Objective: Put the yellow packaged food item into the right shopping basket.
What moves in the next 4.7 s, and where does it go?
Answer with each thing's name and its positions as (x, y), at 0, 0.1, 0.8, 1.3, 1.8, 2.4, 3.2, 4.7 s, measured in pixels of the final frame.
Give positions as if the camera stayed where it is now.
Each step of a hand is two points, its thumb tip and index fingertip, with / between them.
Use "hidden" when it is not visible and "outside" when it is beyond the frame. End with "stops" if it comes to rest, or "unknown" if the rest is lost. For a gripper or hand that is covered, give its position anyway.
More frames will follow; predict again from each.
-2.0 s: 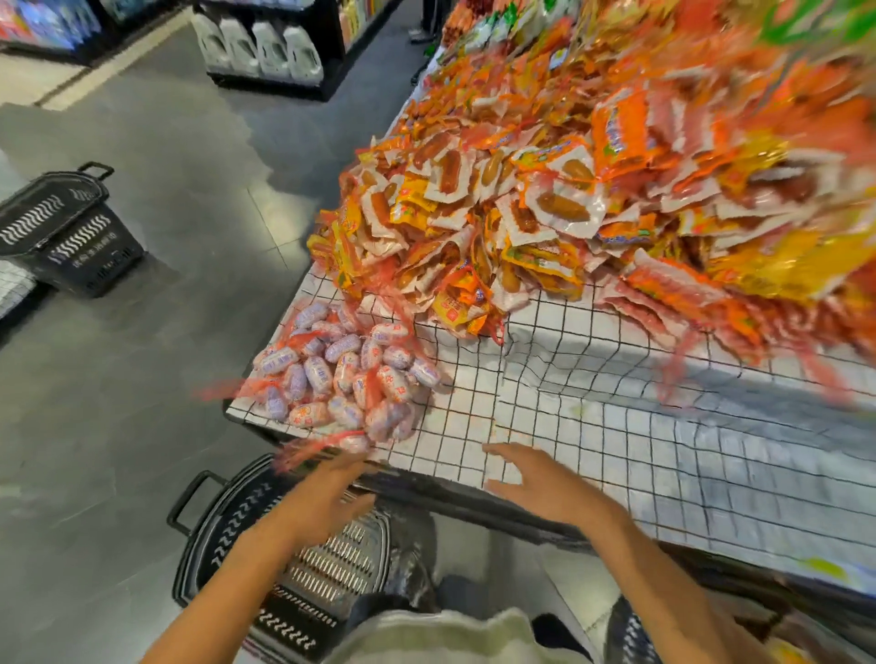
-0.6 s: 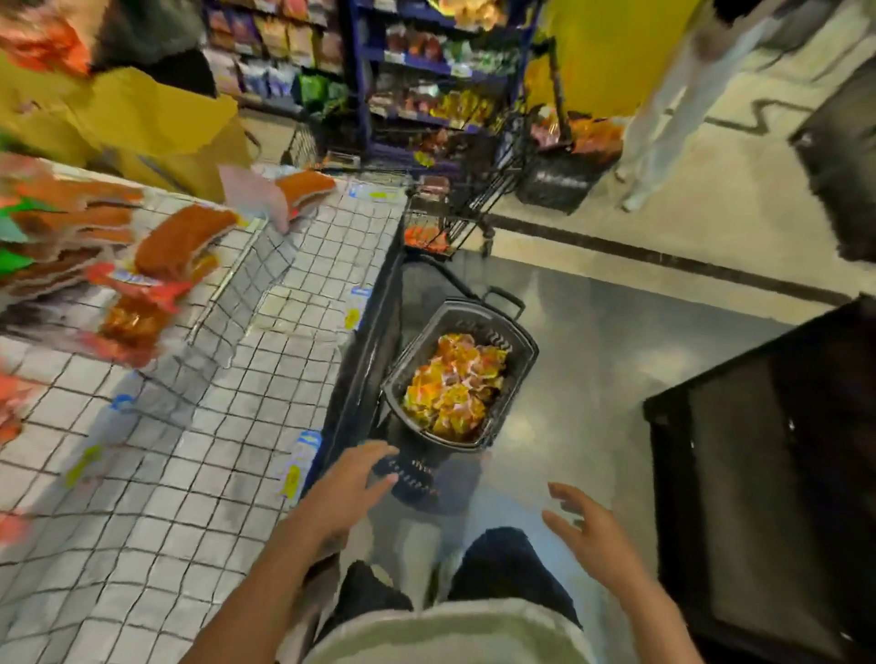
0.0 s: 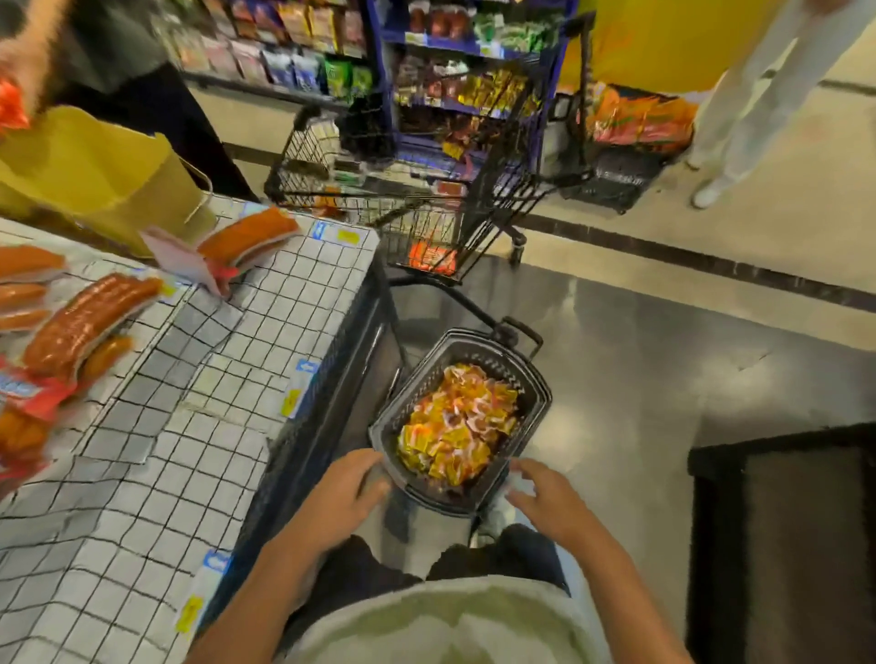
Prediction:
net bag of yellow snack packets: hidden hidden hidden hidden (421, 423) (423, 434) (428, 425) (392, 395)
net bag of yellow snack packets: hidden hidden hidden (473, 385) (469, 380) (478, 383) (463, 383) (500, 357)
left hand: (382, 489)/(384, 460) (406, 462)/(405, 433) (413, 438)/(412, 418) (434, 443)/(433, 425) (427, 444)/(425, 424) (436, 429)/(400, 434) (429, 421)/(425, 414) (379, 387)/(369, 381)
right hand: (504, 494)/(506, 466) (502, 456)/(502, 431) (482, 443)/(482, 427) (455, 413)/(464, 393) (474, 385)/(474, 400) (490, 392)/(496, 415) (453, 391)/(479, 369) (492, 355)/(486, 332)

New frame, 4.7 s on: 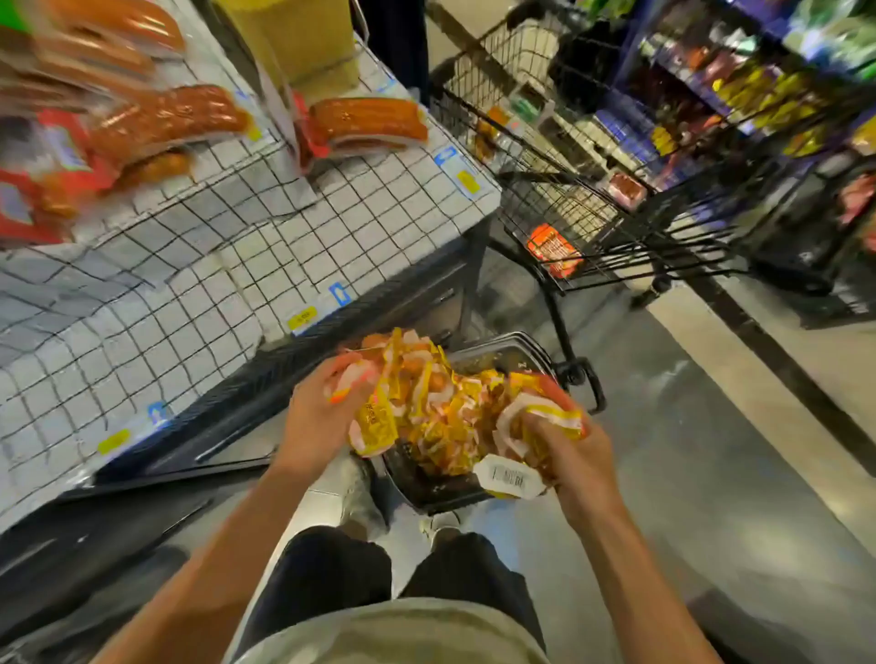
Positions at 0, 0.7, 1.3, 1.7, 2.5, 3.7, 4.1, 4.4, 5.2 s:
net bag of yellow snack packets: (390, 390) outside outside outside outside outside outside outside hidden
net bag of yellow snack packets: (534, 427) outside outside outside outside outside outside outside outside
left hand: (381, 373)/(377, 359) outside outside outside outside outside outside outside outside/(61, 628)
right hand: (526, 421)/(540, 389) outside outside outside outside outside outside outside outside/(212, 652)

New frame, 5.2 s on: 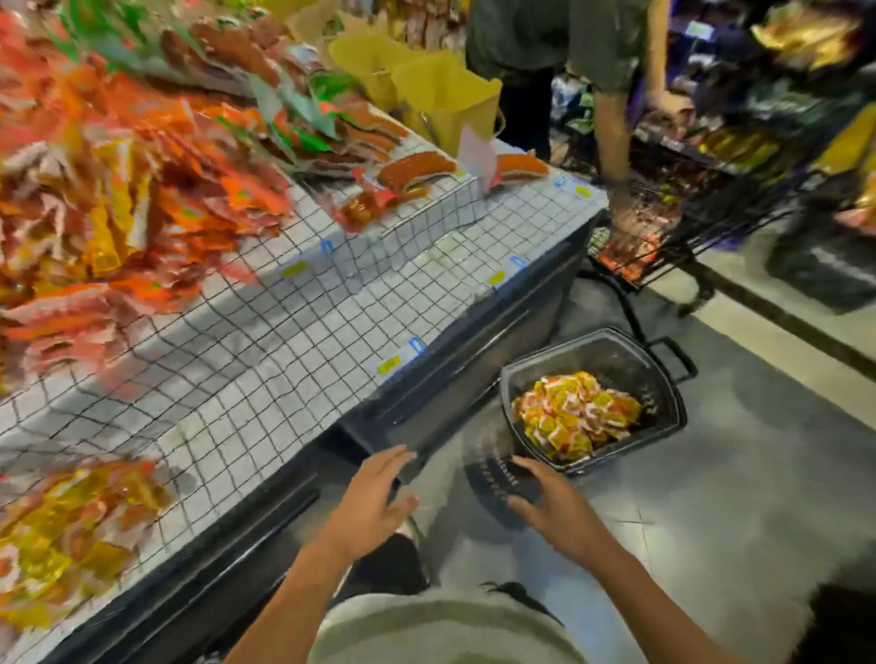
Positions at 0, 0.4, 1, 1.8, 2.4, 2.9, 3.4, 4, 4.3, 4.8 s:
net bag of yellow snack packets: hidden hidden hidden (598, 385) (562, 424) (571, 398) (598, 373) (569, 360) (566, 368) (570, 372)
left hand: (422, 493)/(418, 451) (510, 439)/(514, 408) (533, 381)/(539, 367) (573, 405)/(574, 389) (551, 418)/(555, 410) (553, 408)/(553, 401) (591, 359)/(597, 378) (572, 344)/(566, 352) (567, 366)/(570, 365) (571, 370)/(576, 370)
right hand: (516, 506)/(517, 466) (614, 497)/(631, 472) (652, 442)/(671, 432) (627, 415)/(630, 408) (551, 432)/(583, 438) (579, 408)/(580, 411) (594, 380)/(595, 380) (611, 394)/(619, 397) (613, 392)/(639, 419) (613, 400)/(623, 422)

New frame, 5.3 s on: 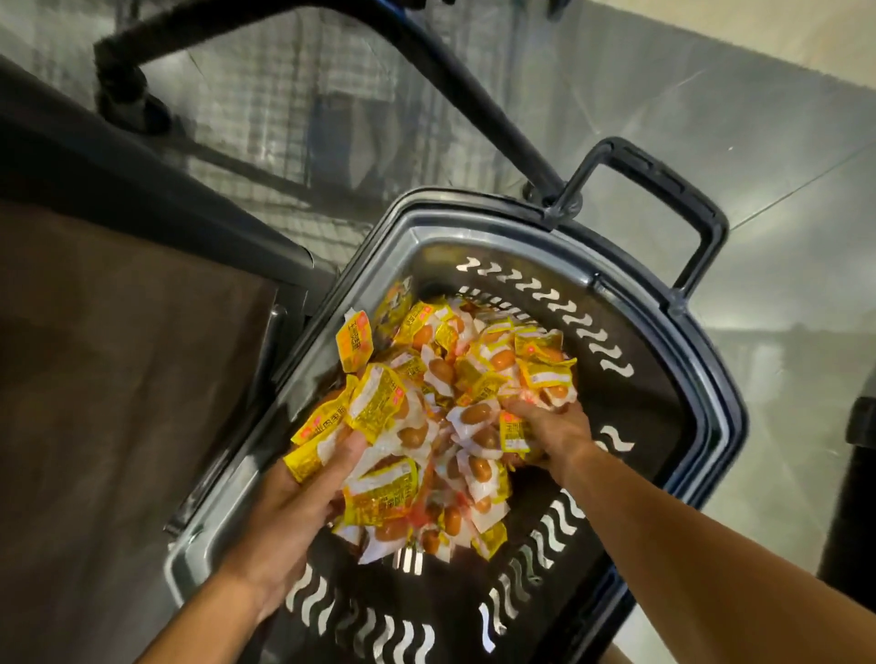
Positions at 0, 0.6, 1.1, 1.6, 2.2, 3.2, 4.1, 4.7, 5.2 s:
net bag of yellow snack packets: (370, 452) (341, 520) hidden hidden hidden hidden hidden hidden hidden
net bag of yellow snack packets: (513, 390) (522, 442) outside hidden hidden hidden hidden hidden hidden
left hand: (362, 438)/(375, 406) (321, 499)/(342, 454) unknown
right hand: (499, 397)/(548, 389) (546, 482)/(536, 449) unknown

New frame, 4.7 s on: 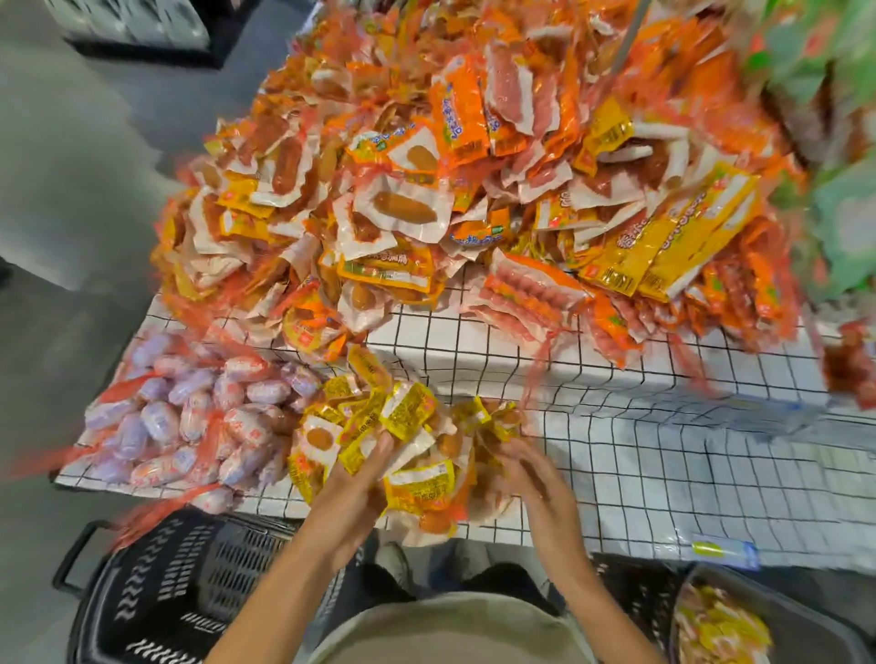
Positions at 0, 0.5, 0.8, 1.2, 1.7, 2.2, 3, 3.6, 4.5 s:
net bag of yellow snack packets: (408, 455) (473, 441) (481, 448) (478, 445) (482, 446) (482, 446) hidden hidden hidden
net bag of yellow snack packets: (486, 452) (517, 405) hidden hidden hidden hidden hidden hidden hidden
left hand: (402, 441)/(406, 423) (455, 430)/(453, 410) (441, 420)/(433, 391) (462, 470)/(463, 409) (462, 495)/(462, 420) (514, 597)/(513, 527) outside outside outside
right hand: (511, 463)/(507, 441) (530, 432)/(520, 408) (526, 429)/(530, 409) (518, 448)/(532, 416) (526, 500)/(542, 461) (620, 651)/(631, 596) outside outside outside

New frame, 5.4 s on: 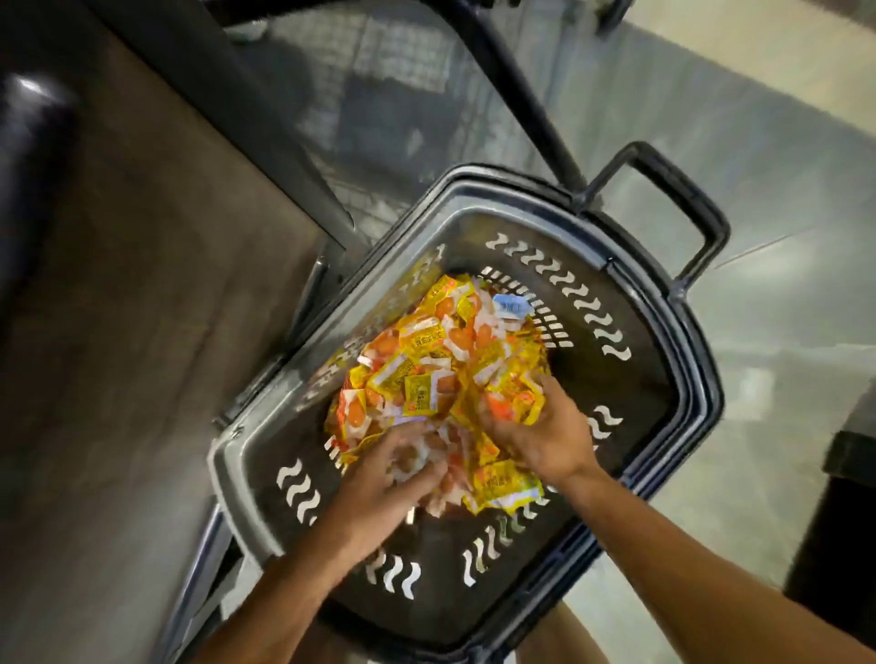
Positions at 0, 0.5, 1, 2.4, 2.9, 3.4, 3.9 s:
net bag of yellow snack packets: (504, 424) (441, 501) (347, 477) (347, 478) hidden hidden hidden
net bag of yellow snack packets: hidden hidden (462, 410) (528, 376) hidden hidden hidden
left hand: (451, 463)/(436, 423) (444, 474)/(463, 455) (360, 484)/(360, 448) (370, 490)/(360, 434) unknown
right hand: (479, 414)/(514, 377) (420, 511)/(466, 406) (444, 456)/(445, 424) (538, 393)/(540, 390) unknown

